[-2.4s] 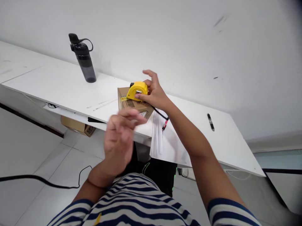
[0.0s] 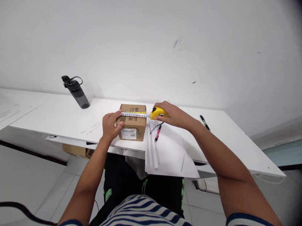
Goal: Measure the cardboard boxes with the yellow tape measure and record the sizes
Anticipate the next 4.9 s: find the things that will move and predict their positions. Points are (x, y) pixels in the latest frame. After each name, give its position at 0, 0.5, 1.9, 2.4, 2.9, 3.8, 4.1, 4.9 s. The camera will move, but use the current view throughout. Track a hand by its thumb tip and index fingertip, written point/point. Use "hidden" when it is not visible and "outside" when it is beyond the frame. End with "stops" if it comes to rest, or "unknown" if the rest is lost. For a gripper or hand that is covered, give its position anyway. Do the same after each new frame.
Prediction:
yellow tape measure: (158, 113) (156, 117) (128, 108) stops
red and black pen: (158, 133) (158, 133) (158, 133) (155, 129) (175, 129) stops
left hand: (122, 122)/(122, 114) (122, 121)/(122, 114) (122, 119)/(112, 104) (135, 109)/(124, 101) stops
right hand: (155, 118)/(153, 110) (155, 121)/(152, 114) (142, 102)/(140, 93) (162, 129)/(158, 127) (162, 125)/(162, 132) stops

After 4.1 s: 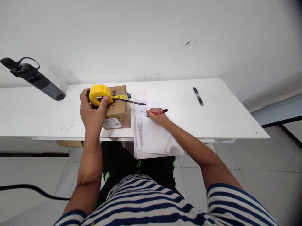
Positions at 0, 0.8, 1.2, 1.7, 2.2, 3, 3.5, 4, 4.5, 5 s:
yellow tape measure: (100, 95) (100, 95) (100, 95) (100, 97) (94, 101) (103, 100) (134, 93) (94, 99) (98, 86) (91, 92)
small cardboard box with yellow tape: (117, 109) (117, 109) (117, 109) (117, 109) (117, 109) (117, 109) (117, 109) (117, 109) (112, 118) (111, 122)
red and black pen: (159, 112) (159, 112) (159, 112) (156, 110) (137, 127) stops
left hand: (106, 98)/(93, 89) (106, 99)/(92, 89) (106, 99)/(92, 89) (106, 100)/(90, 89) (95, 109)/(74, 100) (95, 112)/(90, 102) (93, 112)/(90, 102) (92, 111)/(89, 101) (87, 117)/(75, 111) (93, 107)/(94, 109)
right hand: (146, 112)/(149, 118) (147, 111)/(149, 117) (147, 111)/(151, 117) (159, 107)/(155, 102) (94, 109)/(86, 81) (103, 107)/(92, 88) (134, 101)/(129, 79) (93, 106)/(82, 87) (90, 87)/(90, 66) (87, 97)/(86, 83)

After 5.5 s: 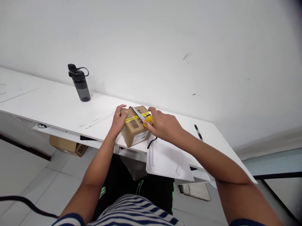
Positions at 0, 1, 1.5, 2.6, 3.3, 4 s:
yellow tape measure: (149, 120) (153, 127) (152, 126) (140, 110) (133, 109) (109, 121)
small cardboard box with yellow tape: (135, 127) (135, 127) (135, 127) (135, 127) (123, 128) (121, 141)
left hand: (126, 112)/(126, 106) (128, 112)/(132, 108) (128, 112)/(132, 107) (127, 112)/(132, 107) (104, 124)/(104, 117) (113, 133)/(105, 120)
right hand: (147, 121)/(149, 111) (150, 128)/(154, 118) (150, 128)/(153, 117) (138, 111)/(142, 100) (131, 110)/(133, 96) (107, 125)/(105, 115)

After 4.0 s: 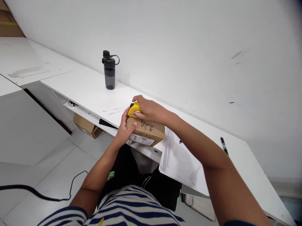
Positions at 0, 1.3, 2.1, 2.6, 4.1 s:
yellow tape measure: (135, 110) (146, 112) (155, 112) (146, 107) (191, 141)
small cardboard box with yellow tape: (146, 131) (152, 135) (155, 135) (155, 134) (153, 129)
left hand: (136, 122)/(129, 108) (137, 120)/(138, 112) (144, 119)/(146, 112) (146, 119)/(146, 107) (143, 116)/(147, 111)
right hand: (133, 113)/(132, 102) (146, 116)/(142, 97) (152, 116)/(151, 99) (146, 113)/(142, 97) (186, 143)/(188, 123)

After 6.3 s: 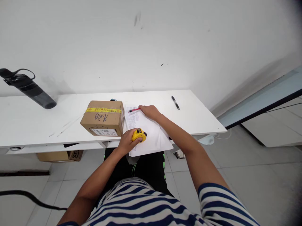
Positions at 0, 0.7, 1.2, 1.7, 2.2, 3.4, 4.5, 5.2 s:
yellow tape measure: (139, 135) (140, 138) (140, 138) (140, 139) (140, 139) (139, 139) (123, 143) (123, 149)
red and black pen: (135, 110) (146, 114) (146, 115) (147, 115) (148, 115) (148, 116) (134, 120) (134, 120)
left hand: (141, 138)/(139, 130) (143, 141)/(140, 133) (143, 141)/(141, 133) (143, 141)/(140, 133) (143, 141)/(140, 133) (141, 143)/(140, 134) (123, 144)/(123, 136) (118, 156)/(124, 136)
right hand: (142, 111)/(140, 109) (136, 114)/(141, 120) (137, 115)/(142, 120) (137, 115)/(143, 120) (138, 115)/(144, 120) (143, 110)/(143, 109) (152, 125)/(149, 127) (132, 156)/(130, 129)

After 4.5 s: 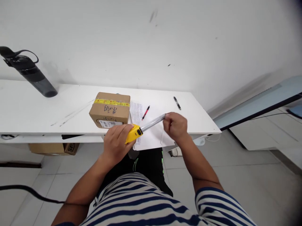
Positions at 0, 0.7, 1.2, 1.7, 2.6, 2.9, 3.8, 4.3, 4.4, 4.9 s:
yellow tape measure: (134, 134) (136, 138) (134, 146) (130, 143) (126, 141) (127, 142) (129, 142) (141, 124) (140, 105) (131, 99)
left hand: (134, 134)/(134, 127) (134, 143)/(135, 128) (132, 160)/(131, 136) unknown
right hand: (163, 119)/(159, 121) (147, 145)/(145, 120) (128, 165)/(124, 135) (124, 158)/(123, 138) (117, 155)/(122, 126) (118, 156)/(119, 130) (122, 155)/(121, 133) (133, 137)/(131, 118) (134, 116)/(134, 108) (129, 107)/(127, 102)

